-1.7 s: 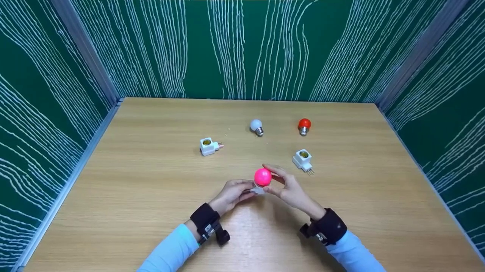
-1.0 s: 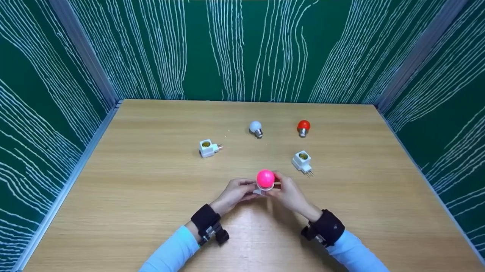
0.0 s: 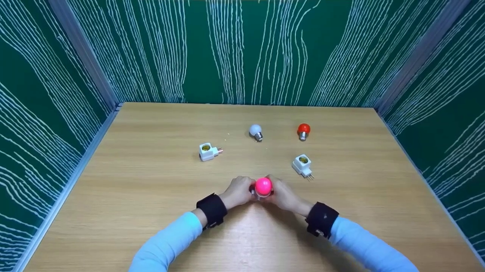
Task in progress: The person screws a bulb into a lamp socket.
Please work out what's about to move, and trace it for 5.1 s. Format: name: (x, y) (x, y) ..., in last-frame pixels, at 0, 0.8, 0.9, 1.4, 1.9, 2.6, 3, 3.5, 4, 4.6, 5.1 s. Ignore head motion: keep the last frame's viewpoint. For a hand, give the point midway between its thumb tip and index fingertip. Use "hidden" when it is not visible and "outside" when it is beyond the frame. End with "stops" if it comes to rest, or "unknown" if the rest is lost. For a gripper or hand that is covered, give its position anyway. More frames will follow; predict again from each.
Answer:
pink light bulb: (263, 186) (263, 161) (264, 158) (263, 151) stops
white plug-in lamp socket: (261, 196) (261, 171) (261, 168) (261, 161) stops
white plug-in lamp socket: (302, 165) (302, 165) (302, 165) (302, 165) (302, 165) (302, 165) (302, 165) (300, 165) (282, 181) (275, 191) (273, 195)
left hand: (267, 195) (265, 166) (266, 163) (265, 156) (265, 158) (267, 168) (277, 179) (278, 180) (284, 179) (281, 187) (279, 188)
right hand: (270, 191) (273, 165) (273, 161) (272, 155) (274, 151) (311, 153) (311, 158) (308, 160) (288, 179) (291, 177) (284, 189)

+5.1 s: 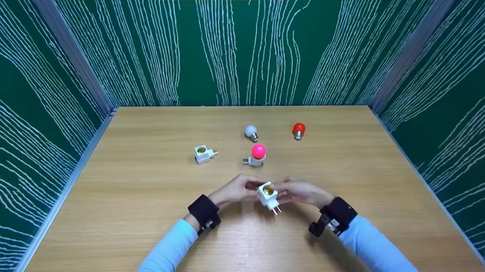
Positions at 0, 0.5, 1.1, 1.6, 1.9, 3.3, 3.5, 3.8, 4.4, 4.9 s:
white plug-in lamp socket: (268, 195) (265, 186) (263, 191) (264, 180) (264, 184) (261, 184) (262, 183) (261, 185) (263, 183) (264, 178)
left hand: (275, 188) (273, 182) (270, 183) (265, 181) (265, 184) (261, 183) (263, 183) (262, 184) (264, 181) (264, 177)
right hand: (280, 189) (277, 182) (277, 185) (279, 175) (279, 181) (308, 138) unknown

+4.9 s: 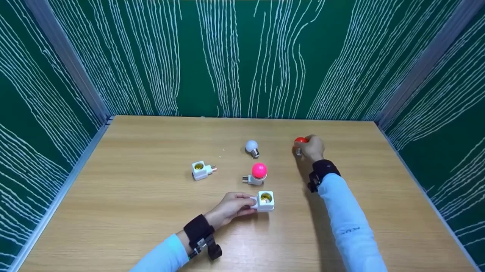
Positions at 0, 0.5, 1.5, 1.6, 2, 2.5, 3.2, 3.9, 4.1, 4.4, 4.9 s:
white plug-in lamp socket: (264, 201) (266, 191) (267, 196) (267, 195) (265, 197) (262, 199) (261, 196) stops
red light bulb: (300, 143) (292, 140) (271, 181) (270, 182) (268, 185) (263, 187) stops
left hand: (265, 199) (267, 191) (270, 190) (269, 190) (267, 192) (264, 193) (263, 192) stops
right hand: (311, 140) (302, 136) (282, 177) (281, 177) (279, 180) (273, 180) (274, 177) stops

